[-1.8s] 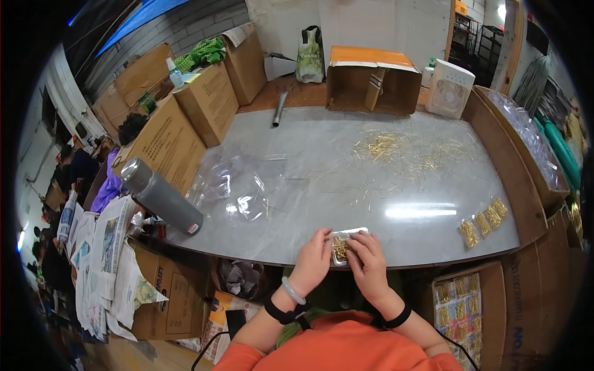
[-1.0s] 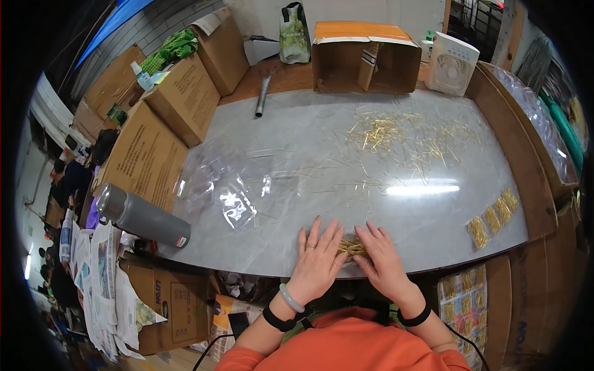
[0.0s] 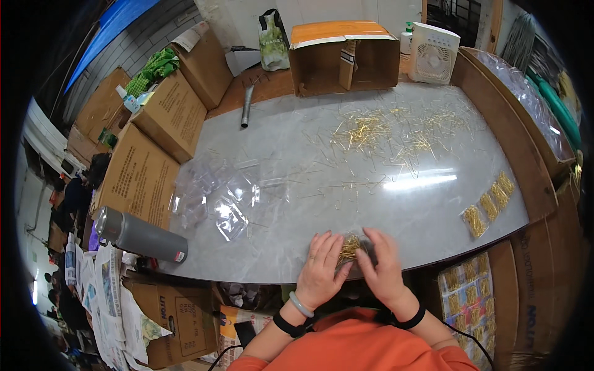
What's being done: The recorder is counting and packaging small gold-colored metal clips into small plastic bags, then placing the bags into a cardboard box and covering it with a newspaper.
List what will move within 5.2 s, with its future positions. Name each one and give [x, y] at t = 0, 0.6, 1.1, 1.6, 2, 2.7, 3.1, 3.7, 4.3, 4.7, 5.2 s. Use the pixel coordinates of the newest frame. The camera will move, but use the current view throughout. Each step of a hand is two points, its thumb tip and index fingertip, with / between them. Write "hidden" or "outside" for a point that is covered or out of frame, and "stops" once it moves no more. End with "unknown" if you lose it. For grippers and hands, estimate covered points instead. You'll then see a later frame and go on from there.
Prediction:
clear plastic pack of gold clips: [350, 249] [350, 248] [347, 249] [344, 252] [339, 252] [337, 259] [335, 258] [345, 257] [347, 253] [340, 259] [342, 259]
left hand: [349, 263]/[341, 237] [349, 264]/[342, 237] [348, 263]/[338, 234] [345, 265]/[332, 231] [342, 266]/[320, 229] [346, 271]/[321, 233] [349, 270]/[318, 228] [349, 267]/[334, 237] [347, 267]/[336, 241] [338, 284]/[326, 242] [339, 288]/[326, 252]
right hand: [359, 253]/[364, 232] [364, 239]/[368, 237] [358, 253]/[361, 239] [350, 253]/[353, 238] [353, 248]/[356, 235] [348, 246]/[350, 239] [343, 245]/[345, 242] [369, 242]/[367, 233] [356, 261]/[361, 235] [344, 280]/[341, 254] [336, 277]/[339, 247]

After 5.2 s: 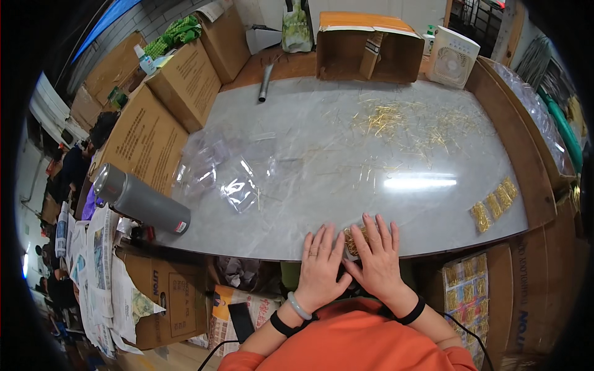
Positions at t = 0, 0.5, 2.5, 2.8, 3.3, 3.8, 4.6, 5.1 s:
clear plastic pack of gold clips: [355, 240] [368, 226] [405, 231] [457, 230] [457, 227] [465, 255] outside [467, 339]
clear plastic pack of gold clips: [481, 216] [481, 216] [481, 216] [481, 216] [481, 216] [490, 239] [483, 366] [491, 328]
left hand: [349, 271]/[341, 230] [353, 268]/[337, 226] [357, 235]/[351, 203] [360, 236]/[351, 206] [359, 237]/[351, 207] [351, 234]/[343, 204] [333, 220]/[329, 197] [456, 286]/[456, 284]
right hand: [347, 258]/[355, 227] [365, 240]/[374, 213] [425, 234]/[434, 219] [472, 243]/[482, 238] [476, 232]/[470, 236] [486, 260]/[481, 263] outside [480, 346]/[475, 349]

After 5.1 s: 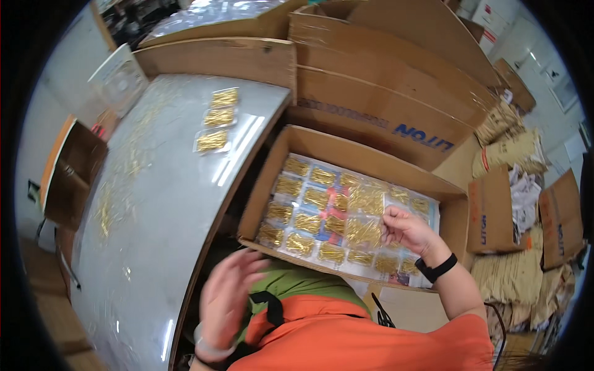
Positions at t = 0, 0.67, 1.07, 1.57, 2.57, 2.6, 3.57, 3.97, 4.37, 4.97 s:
clear plastic pack of gold clips: [363, 230] [307, 282] [320, 283] [292, 288] [293, 287] [294, 286] [308, 281] [317, 257] [374, 235] [438, 242]
clear plastic pack of gold clips: [367, 198] [302, 246] [347, 229] [434, 259] [430, 273] stops
left hand: [230, 267]/[246, 250] [276, 250]/[310, 251] [291, 242]/[322, 247] [259, 252]/[292, 257] [262, 251]/[293, 257] [262, 250]/[293, 256] [280, 246]/[309, 251] [281, 235]/[313, 234] [277, 240]/[306, 237] [227, 274]/[254, 272]
right hand: [386, 215]/[386, 223] [331, 239]/[330, 243] [368, 216]/[367, 220] [436, 246]/[437, 245] [435, 259]/[436, 253] [435, 261]/[437, 254] [412, 269]/[416, 264] [335, 241]/[332, 244] [386, 218]/[384, 218] [439, 228]/[440, 225]

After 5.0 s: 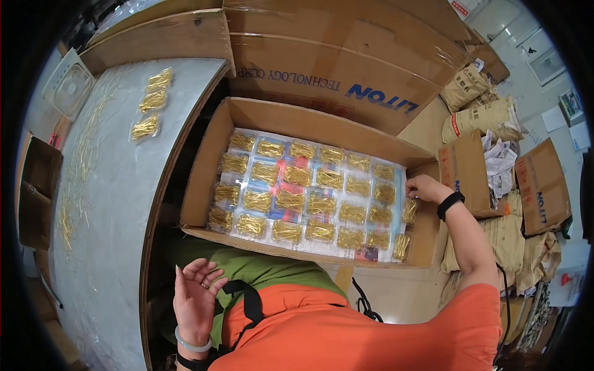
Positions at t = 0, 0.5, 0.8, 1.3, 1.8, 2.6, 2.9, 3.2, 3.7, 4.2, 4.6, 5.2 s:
clear plastic pack of gold clips: [145, 127] [145, 127] [145, 127] [145, 127] [145, 127] [145, 127] [145, 127] [145, 127] [157, 122] [150, 135] [281, 143] [414, 181]
right hand: [409, 195]/[409, 192] [402, 200]/[402, 196] [405, 211]/[409, 199] [396, 221]/[401, 204] [400, 215]/[409, 206] [173, 106]/[139, 158] [87, 152]/[90, 159] [151, 119]/[149, 125] [176, 110]/[179, 114] [164, 126]/[166, 128] [303, 139]/[300, 144] [416, 193]/[413, 193]

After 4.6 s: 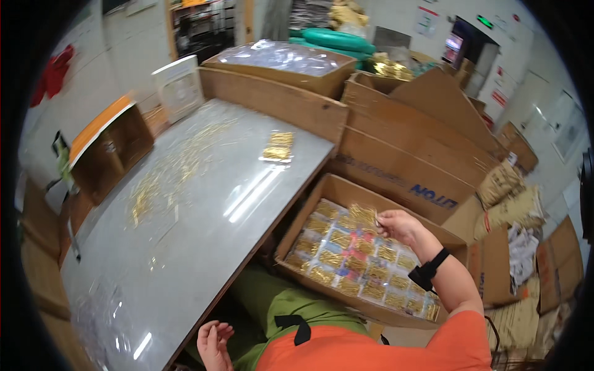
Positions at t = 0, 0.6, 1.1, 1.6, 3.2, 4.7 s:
clear plastic pack of gold clips: [363, 218] [445, 265] [439, 270] [437, 267] hidden hidden
left hand: [211, 328]/[216, 320] [215, 314]/[219, 308] [221, 311]/[224, 307] [221, 311]/[224, 307] outside/[180, 370] unknown
right hand: [377, 218]/[374, 222] [445, 276]/[443, 276] [440, 280]/[438, 278] [443, 275]/[442, 275] [390, 164]/[388, 156] outside/[162, 355]

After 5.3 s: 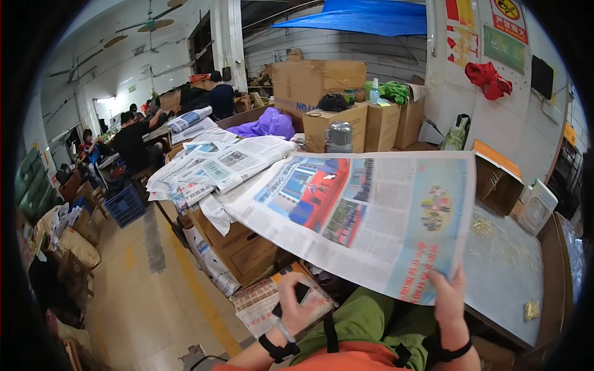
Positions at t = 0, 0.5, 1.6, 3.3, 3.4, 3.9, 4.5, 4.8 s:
newspaper sheet with red and blue photos: [357, 206] [378, 247] [406, 283] [421, 325] [439, 333] [450, 362] [437, 363] [434, 363]
left hand: [317, 292]/[302, 276] [294, 299]/[289, 298] [371, 275]/[366, 274] [369, 249]/[371, 247] [389, 250]/[393, 247] [451, 279]/[454, 275] [444, 302]/[447, 297] [441, 302]/[444, 297]
right hand: [432, 273]/[440, 252] [460, 276]/[461, 247] [457, 269]/[458, 248] outside outside outside outside outside

